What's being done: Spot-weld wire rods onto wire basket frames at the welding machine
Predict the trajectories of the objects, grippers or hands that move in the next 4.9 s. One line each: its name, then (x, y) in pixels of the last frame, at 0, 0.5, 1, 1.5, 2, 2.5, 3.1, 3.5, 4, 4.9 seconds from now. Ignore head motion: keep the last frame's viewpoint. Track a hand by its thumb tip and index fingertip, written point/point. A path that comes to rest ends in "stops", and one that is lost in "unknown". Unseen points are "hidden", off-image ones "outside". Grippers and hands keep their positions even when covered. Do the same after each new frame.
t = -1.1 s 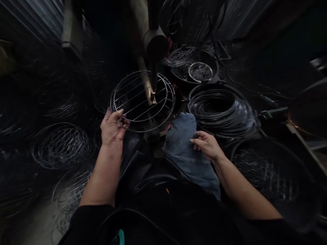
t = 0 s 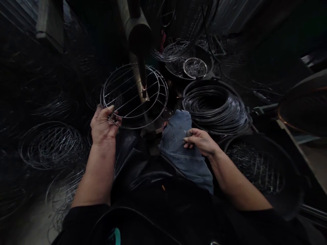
round wire basket frame: (134, 96) (131, 96) (132, 96) (128, 92) (127, 90) (127, 88) (126, 85) (126, 84) (128, 86) (131, 91)
short wire rods: (187, 133) (181, 131) (155, 109) (145, 105) (146, 103) (144, 101) (144, 99) (144, 98) (144, 98) (158, 119)
left hand: (114, 107)/(106, 108) (111, 108)/(103, 107) (112, 105)/(102, 105) (109, 102)/(99, 99) (108, 96)/(96, 93) (107, 96)/(94, 93) (106, 91)/(95, 88) (106, 91)/(95, 87) (108, 90)/(98, 92) (106, 89)/(100, 84)
right hand: (183, 139)/(188, 137) (179, 136)/(184, 134) (158, 110)/(156, 110) (145, 104)/(146, 104) (146, 103)/(148, 104) (146, 103)/(148, 104) (144, 98)/(147, 99) (144, 97)/(147, 99) (145, 97)/(146, 98) (158, 118)/(160, 118)

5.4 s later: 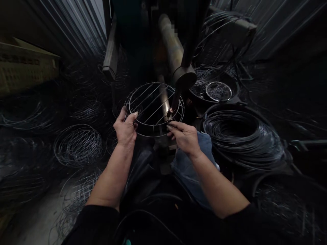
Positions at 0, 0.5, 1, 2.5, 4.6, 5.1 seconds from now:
round wire basket frame: (154, 109) (157, 107) (158, 106) (159, 103) hidden hidden
short wire rods: (168, 125) (170, 121) (171, 120) (172, 116) hidden hidden
left hand: (137, 112)/(127, 105) (140, 110)/(128, 103) (142, 108)/(129, 101) (143, 104)/(130, 99) unknown
right hand: (167, 126)/(165, 125) (172, 123)/(170, 121) (172, 120)/(170, 119) (172, 115)/(170, 115) (249, 206)/(249, 207) (270, 225)/(276, 225)

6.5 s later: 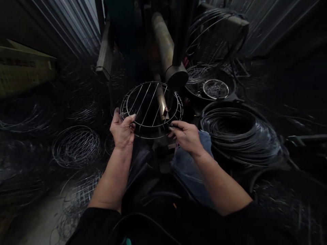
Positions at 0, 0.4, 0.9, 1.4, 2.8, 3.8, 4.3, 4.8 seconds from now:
short wire rods: (169, 125) (168, 121) (169, 118) (169, 116) (177, 120) (164, 129) (172, 119) (168, 123)
left hand: (134, 115)/(120, 107) (134, 113)/(120, 105) (135, 110)/(123, 103) (136, 107)/(124, 102) unknown
right hand: (170, 127)/(168, 126) (168, 121)/(167, 120) (170, 119)/(171, 119) (170, 117)/(171, 116) (176, 122)/(176, 119) (164, 130)/(163, 129) (175, 118)/(173, 116) (168, 124)/(167, 123)

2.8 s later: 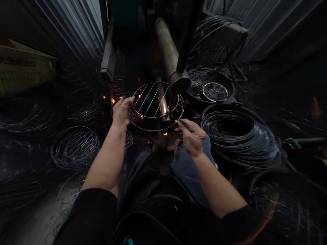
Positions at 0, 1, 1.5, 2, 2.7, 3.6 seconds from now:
round wire basket frame: hidden (150, 112) (154, 106) (154, 109) (154, 108) (154, 104)
short wire rods: (178, 122) (166, 130) (174, 120) (170, 124) (169, 121) (169, 118)
right hand: (178, 124)/(178, 121) (166, 131)/(165, 130) (177, 119)/(175, 118) (170, 125)/(169, 124) (170, 123)/(168, 122) (171, 120)/(170, 119)

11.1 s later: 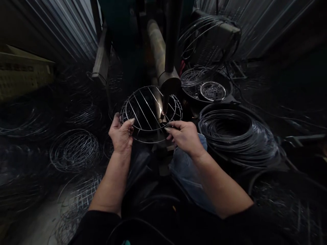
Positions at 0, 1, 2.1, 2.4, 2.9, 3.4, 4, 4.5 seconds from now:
round wire basket frame: (152, 114) (150, 107) (149, 107) (151, 108) (147, 112) (151, 114) (150, 111) (150, 110)
short wire rods: (165, 127) (165, 120) (165, 120) (182, 126) (173, 139) (168, 132) (164, 128) (164, 125)
left hand: (134, 119)/(121, 111) (133, 111)/(123, 104) (134, 108)/(123, 103) (132, 105)/(124, 100) (129, 114)/(118, 106) (135, 119)/(122, 112) (136, 117)/(123, 109) (136, 115)/(124, 108)
right hand: (166, 127)/(164, 127) (168, 123)/(166, 121) (166, 119)/(164, 120) (183, 125)/(181, 123) (171, 140)/(179, 139) (169, 134)/(168, 134) (166, 130)/(165, 130) (165, 127)/(166, 126)

